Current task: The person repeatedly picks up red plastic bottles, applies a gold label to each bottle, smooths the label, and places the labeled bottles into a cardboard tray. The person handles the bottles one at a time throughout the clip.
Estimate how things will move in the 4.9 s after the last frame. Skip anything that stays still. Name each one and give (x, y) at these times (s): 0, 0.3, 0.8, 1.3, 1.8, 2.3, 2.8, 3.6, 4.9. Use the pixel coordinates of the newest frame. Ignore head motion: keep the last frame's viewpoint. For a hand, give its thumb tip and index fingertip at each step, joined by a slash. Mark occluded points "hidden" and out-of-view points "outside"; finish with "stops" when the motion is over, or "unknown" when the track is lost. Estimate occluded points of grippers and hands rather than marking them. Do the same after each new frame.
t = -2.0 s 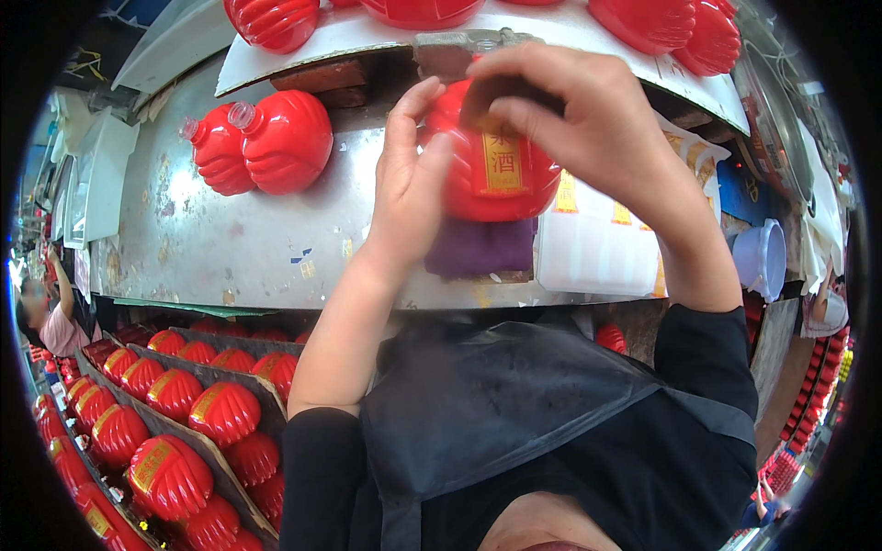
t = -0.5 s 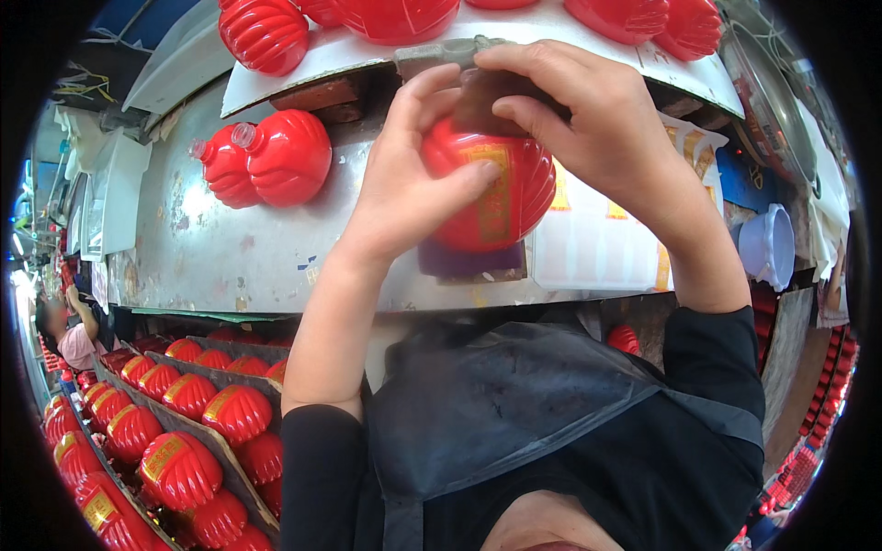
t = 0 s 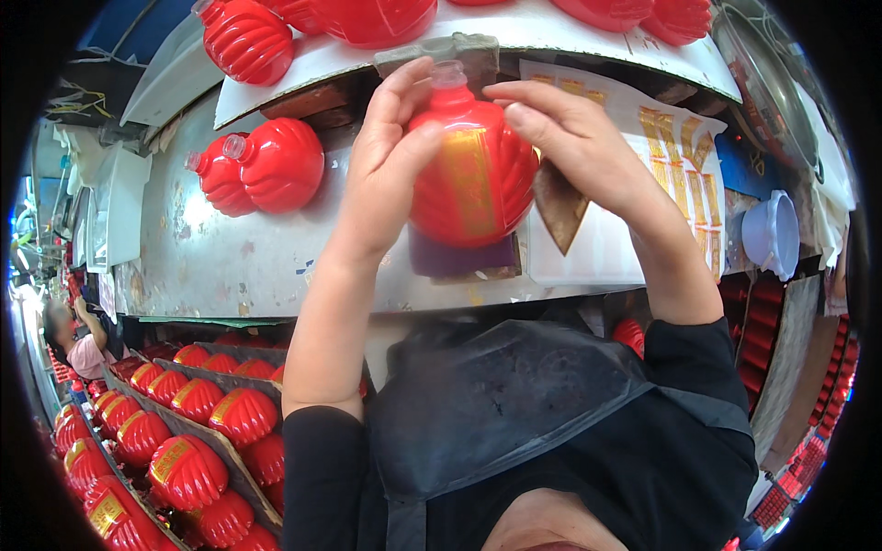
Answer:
red ribbed bottle: (469, 168) (469, 168) (469, 172) (472, 172) (463, 170) (456, 161) (451, 168) (442, 178) hidden
flat brown scraper: (560, 204) (549, 209) (549, 208) (555, 115) (464, 151) (483, 262) (501, 127) (517, 129) (394, 117)
left hand: (443, 118)/(433, 64) (463, 141)/(437, 63) (493, 174)/(442, 69) (468, 103)/(457, 70) (431, 80)/(448, 60) (415, 60)/(431, 62) (418, 87)/(417, 76) (414, 120)/(404, 103) unknown
right hand: (506, 112)/(491, 96) (472, 132)/(477, 106) (463, 138)/(479, 111) (540, 47)/(515, 82) (507, 170)/(483, 160) (509, 268)/(494, 259) (503, 116)/(491, 80) (520, 108)/(513, 74) (325, 81)/(321, 93)

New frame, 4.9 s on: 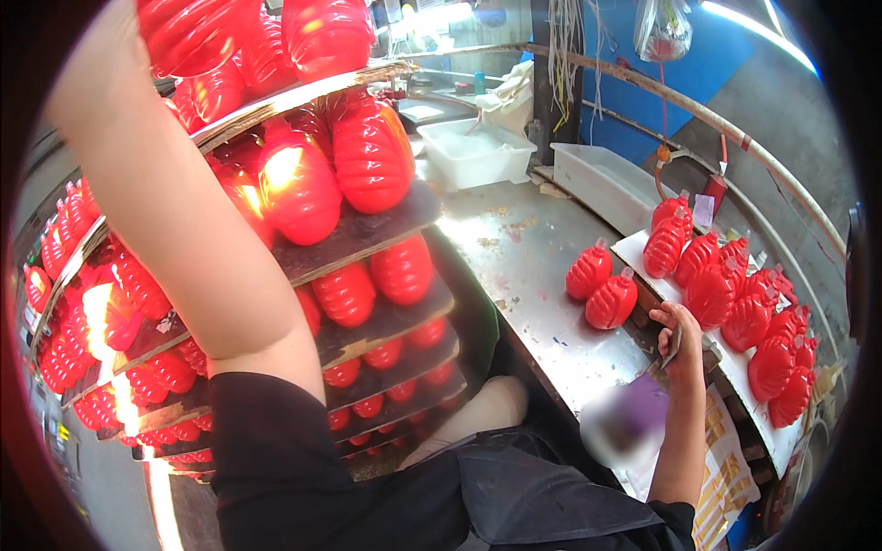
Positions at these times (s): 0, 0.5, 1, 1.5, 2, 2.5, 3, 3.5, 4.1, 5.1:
red ribbed bottle: (611, 302) (611, 302) (605, 304) (654, 342) hidden hidden hidden hidden (675, 385) (667, 384)
red ribbed bottle: (587, 273) (587, 273) (587, 273) (587, 273) (587, 273) (587, 273) (587, 273) (587, 281) (615, 298) (615, 298)
flat brown scraper: (671, 344) (674, 338) (613, 316) (692, 364) hidden hidden hidden hidden (705, 399) (676, 491)
gold label strip: (678, 434) (678, 434) (678, 434) (678, 434) (678, 434) (678, 434) (678, 434) (678, 434) (678, 434) (652, 484)
right hand: (676, 303)/(665, 304) (675, 301)/(665, 303) (615, 277)/(630, 268) (691, 320)/(690, 330) unknown

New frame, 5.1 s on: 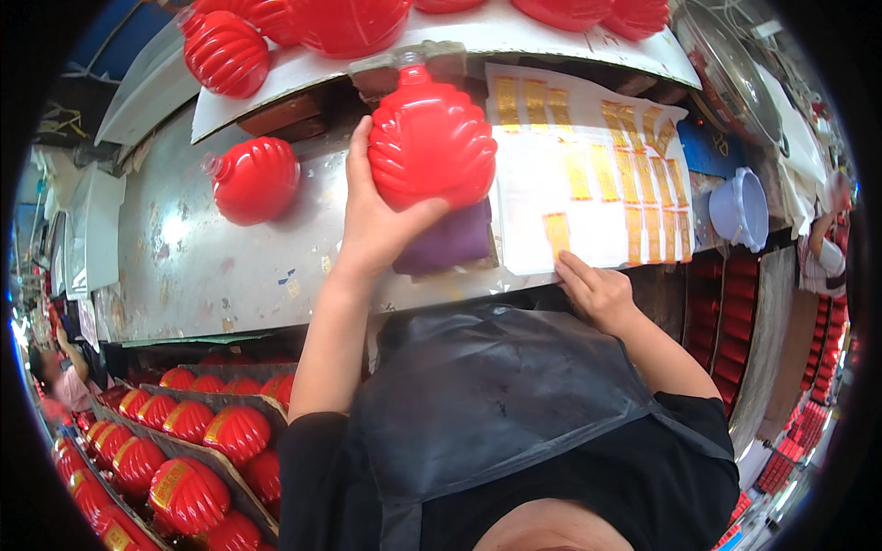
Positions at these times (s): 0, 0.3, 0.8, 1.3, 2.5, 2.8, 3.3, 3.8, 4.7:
flat brown scraper: (599, 243) (613, 264) (569, 243) (494, 211) (510, 226) (509, 228) (515, 219) (504, 219) (514, 196)
gold label strip: (557, 236) (559, 221) (422, 130) (425, 141) stops
left hand: (447, 200)/(365, 121) (448, 205)/(374, 118) (414, 137)/(368, 98) (431, 155)/(365, 98) (424, 166)/(393, 115) (422, 165)/(391, 114) (403, 165)/(377, 108) (422, 164)/(383, 111) (418, 169)/(372, 93)
right hand: (563, 280)/(561, 262) (568, 210)/(569, 222) (461, 190)/(444, 168) (446, 171)/(443, 118) (452, 173)/(469, 97) (453, 175)/(470, 99) (459, 158)/(466, 95) (448, 159)/(465, 88) (462, 132)/(461, 71)

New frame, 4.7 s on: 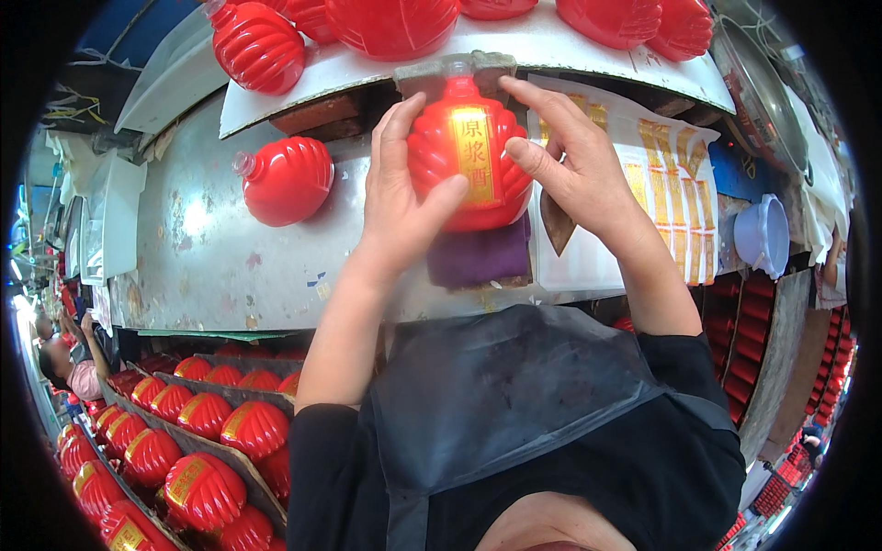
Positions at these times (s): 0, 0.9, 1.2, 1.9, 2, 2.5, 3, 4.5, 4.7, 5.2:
red ribbed bottle: (469, 158) (474, 161) (474, 164) (471, 157) (471, 157) (472, 163) (470, 163) (473, 178) (466, 168) (467, 173)
flat brown scraper: (557, 218) (547, 207) (490, 131) (487, 217) (479, 235) (462, 83) (439, 88) (511, 127) (478, 254) (494, 113)
gold label strip: (474, 156) (476, 159) (476, 175) (475, 152) (474, 152) (479, 156) (479, 156) (472, 185) (466, 173) (475, 183)
left hand: (461, 183)/(417, 100) (468, 179)/(452, 110) (467, 178)/(453, 107) (448, 171)/(421, 121) (447, 172)/(419, 122) (468, 198)/(415, 127) (459, 192)/(408, 124) (465, 113)/(454, 84) (443, 97)/(439, 81) (435, 94)/(438, 82)
right hand: (509, 150)/(510, 85) (490, 137)/(482, 93) (492, 131)/(478, 99) (510, 237)/(503, 236) (506, 253)/(496, 250) (469, 78)/(459, 49) (471, 92)/(462, 72) (519, 137)/(515, 116) (500, 261)/(495, 273) (497, 105)/(484, 67)

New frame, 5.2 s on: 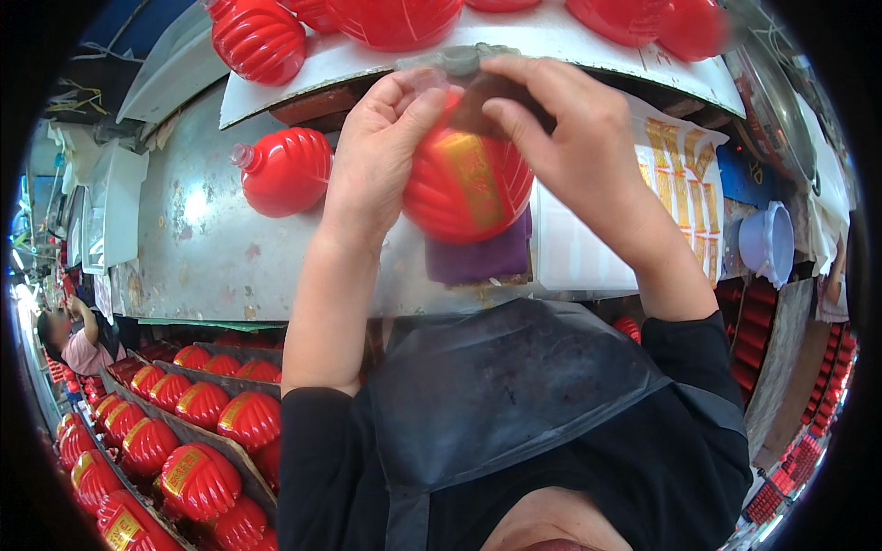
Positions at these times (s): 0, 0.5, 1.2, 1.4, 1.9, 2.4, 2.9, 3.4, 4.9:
red ribbed bottle: (467, 168) (456, 168) (443, 161) (446, 162) (430, 196) (293, 269) (215, 169) (227, 130) (219, 128)
red ribbed bottle: (287, 172) (287, 172) (287, 172) (287, 172) (287, 172) (287, 172) (304, 189) (797, 122) (786, 92)
flat brown scraper: (496, 107) (509, 95) (513, 118) (486, 163) (502, 159) (424, 180) (377, 217) (827, 245) hidden
gold label strip: (475, 179) (464, 166) (449, 153) (448, 148) (451, 217) (279, 278) (209, 160) hidden hidden
left hand: (436, 87)/(440, 74) (392, 87)/(404, 82) (355, 100)/(368, 97) (372, 105)/(377, 97) (369, 159)/(362, 135) (238, 263)/(225, 249) (173, 157)/(168, 158) (187, 111)/(174, 111) (533, 204)/(552, 155)
right hand: (499, 99)/(487, 61) (510, 98)/(501, 70) (505, 115)/(508, 87) (486, 145)/(481, 112) (492, 145)/(490, 103) (338, 142)/(346, 124) (311, 175)/(324, 152) unknown

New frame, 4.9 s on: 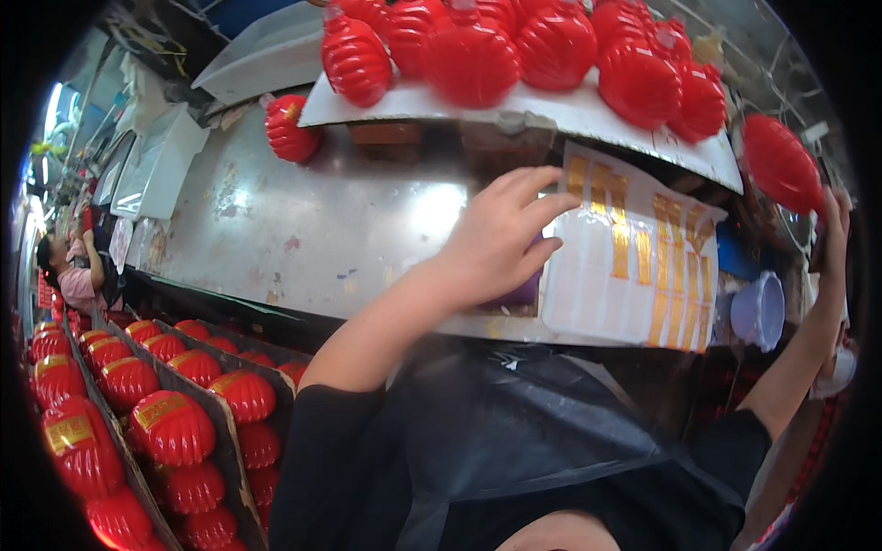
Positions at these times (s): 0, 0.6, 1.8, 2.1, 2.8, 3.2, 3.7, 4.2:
red ribbed bottle: (781, 165) (495, 201) (508, 203) stops
flat brown scraper: hidden (627, 266) (641, 267) (617, 261) (556, 247) (562, 247) (559, 282) (559, 283)
gold label strip: (620, 249) hidden (605, 198) (512, 180) (513, 196) stops
left hand: (549, 242)/(568, 203) (494, 210)/(462, 152) (504, 210)/(471, 154) (507, 181)/(483, 138) (517, 233)/(475, 158) (514, 224)/(474, 158) (503, 213)/(479, 162) (505, 216)/(477, 161)
right hand: (825, 186)/(821, 190) (614, 217)/(616, 219) (615, 198)/(606, 205) (541, 233)/(523, 208) (528, 193)/(518, 156) (530, 186)/(522, 146) (524, 229)/(547, 162) (526, 228)/(547, 164)

